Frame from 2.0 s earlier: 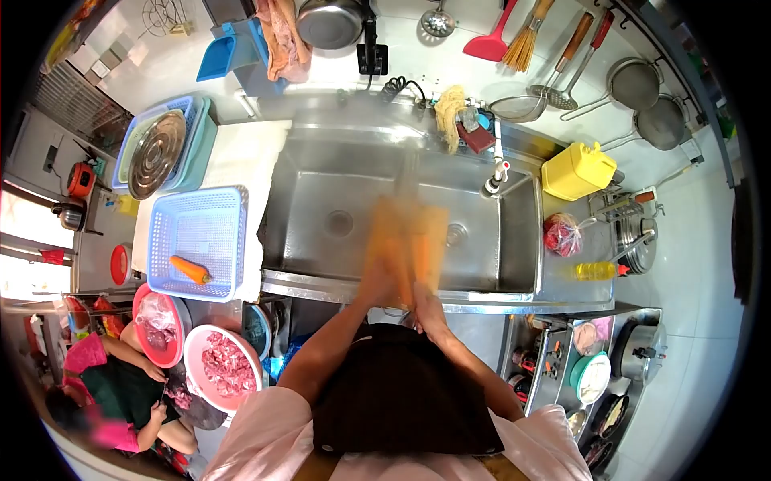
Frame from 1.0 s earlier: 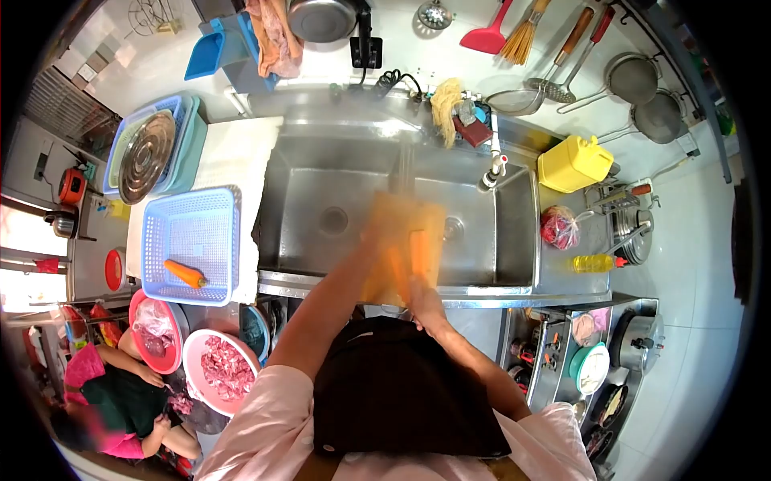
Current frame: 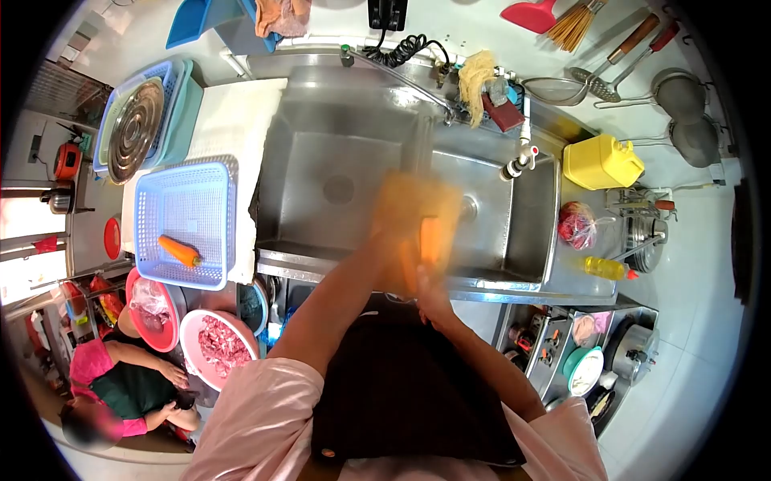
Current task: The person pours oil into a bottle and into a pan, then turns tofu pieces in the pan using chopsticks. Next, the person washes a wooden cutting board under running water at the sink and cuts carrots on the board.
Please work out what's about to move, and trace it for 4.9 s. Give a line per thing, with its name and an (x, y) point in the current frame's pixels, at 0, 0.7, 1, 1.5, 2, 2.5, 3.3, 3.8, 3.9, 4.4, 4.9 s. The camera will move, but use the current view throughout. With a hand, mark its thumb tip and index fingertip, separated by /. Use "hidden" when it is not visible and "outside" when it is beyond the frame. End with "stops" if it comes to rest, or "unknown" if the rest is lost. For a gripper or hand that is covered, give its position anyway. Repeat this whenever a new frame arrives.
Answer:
kitchen cleaver: (418, 253) (417, 253) (418, 253) (413, 247) (416, 260) (452, 260) (456, 260) (451, 262) (451, 263) (441, 267) (429, 254)
peeled carrot half: (408, 257) (408, 254) (407, 251) (402, 247) (403, 251) (403, 243) (403, 243) (404, 242) (405, 242) (395, 243) (404, 261)
peeled carrot half: (430, 240) (430, 240) (430, 240) (430, 240) (430, 240) (431, 251) (432, 251) (427, 250) (426, 250) (415, 247) (421, 263)
left hand: (412, 210)/(405, 210) (410, 217)/(404, 222) (417, 219)/(407, 230) (409, 266)/(403, 264) (410, 266)/(402, 264) (421, 253)/(406, 234) (447, 250)/(435, 232) (435, 261)/(427, 241) (428, 258)/(418, 232) (406, 257)/(389, 227) (423, 203)/(411, 211)
right hand: (423, 265)/(415, 287) (414, 273)/(416, 262) (416, 278)/(410, 282) (420, 275)/(416, 291) (425, 297)/(420, 318) (458, 289)/(448, 318) (464, 286)/(457, 314) (462, 289)/(455, 317) (459, 292)/(454, 318) (450, 291)/(445, 320) (444, 273)/(436, 305)

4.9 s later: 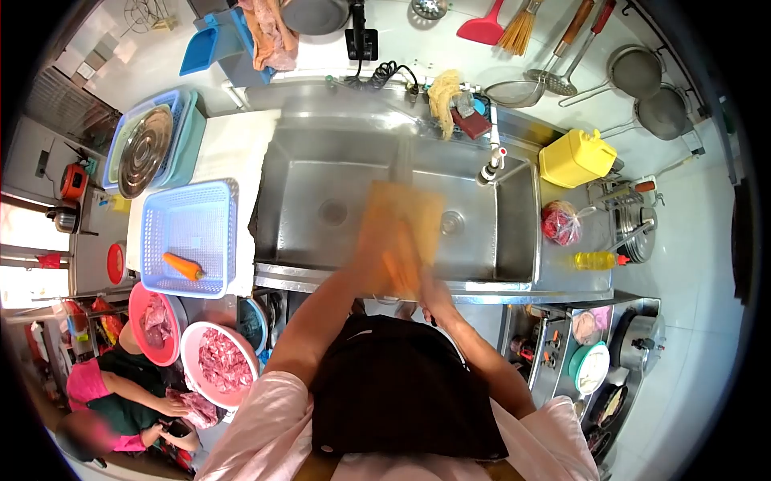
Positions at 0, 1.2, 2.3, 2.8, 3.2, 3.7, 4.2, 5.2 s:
kitchen cleaver: (411, 250) (409, 246) (413, 263) (411, 253) (412, 250) (412, 257) (413, 256) (426, 278)
peeled carrot half: (392, 265) (390, 264) (390, 263) (381, 250) (381, 249) (381, 248) (378, 239) (385, 234)
peeled carrot half: (406, 263) (403, 260) (405, 265) (400, 249) (396, 244) (396, 244) (395, 236) (404, 234)
left hand: (402, 205)/(393, 216) (404, 206)/(395, 215) (405, 220)/(401, 225) (406, 251)/(396, 251) (409, 270)/(404, 266) (406, 269)/(403, 264) (407, 266)/(402, 253) (406, 264)/(378, 233)
right hand: (426, 266)/(422, 298) (420, 256)/(420, 291) (417, 271)/(416, 291) (415, 276)/(415, 289) (418, 267)/(415, 294) (426, 288)/(423, 315) (413, 291)/(409, 300) (448, 292)/(447, 306)

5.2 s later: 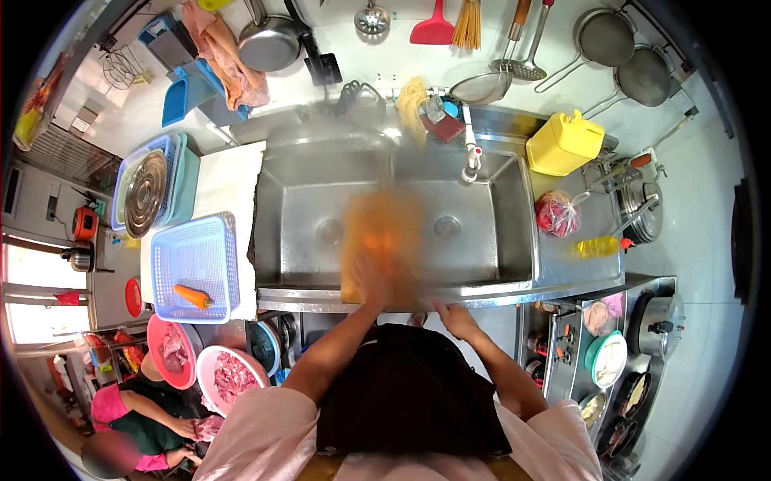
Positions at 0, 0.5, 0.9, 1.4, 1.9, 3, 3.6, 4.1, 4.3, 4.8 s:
kitchen cleaver: (413, 289) (433, 296) (431, 276) (417, 266) (403, 241) (389, 234) (388, 239) stops
wooden cutting board: (381, 248) (390, 265) (388, 272) stops
peeled carrot half: (373, 249) (382, 263) (380, 262) stops
peeled carrot half: (389, 248) (398, 264) (396, 263) stops
right hand: (435, 301)/(439, 314) (451, 311)/(468, 332) (441, 292)/(448, 315) (429, 277)/(434, 279) (410, 250)/(424, 248) (415, 244)/(421, 245) (409, 245)/(421, 249) (405, 243)/(424, 249) (403, 247)/(419, 249) (400, 246)/(413, 249)

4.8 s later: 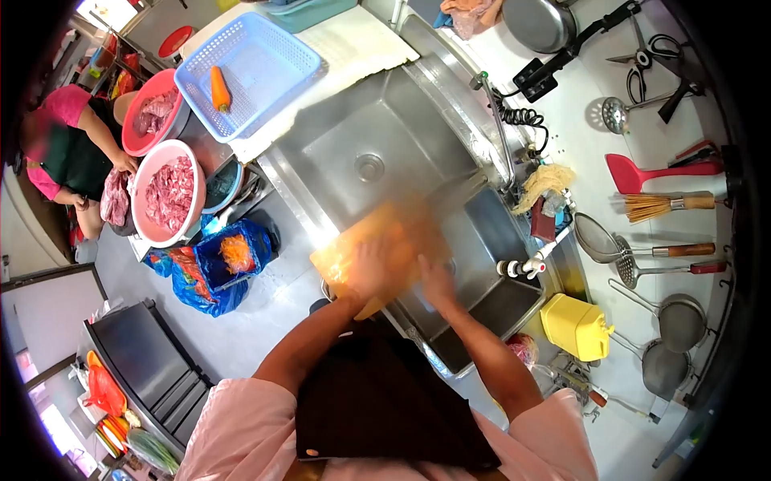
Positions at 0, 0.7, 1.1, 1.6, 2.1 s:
right hand: (422, 258)/(424, 268) (422, 255)/(425, 270) (422, 258)/(427, 275) (423, 268)/(427, 286) (414, 259)/(419, 272)

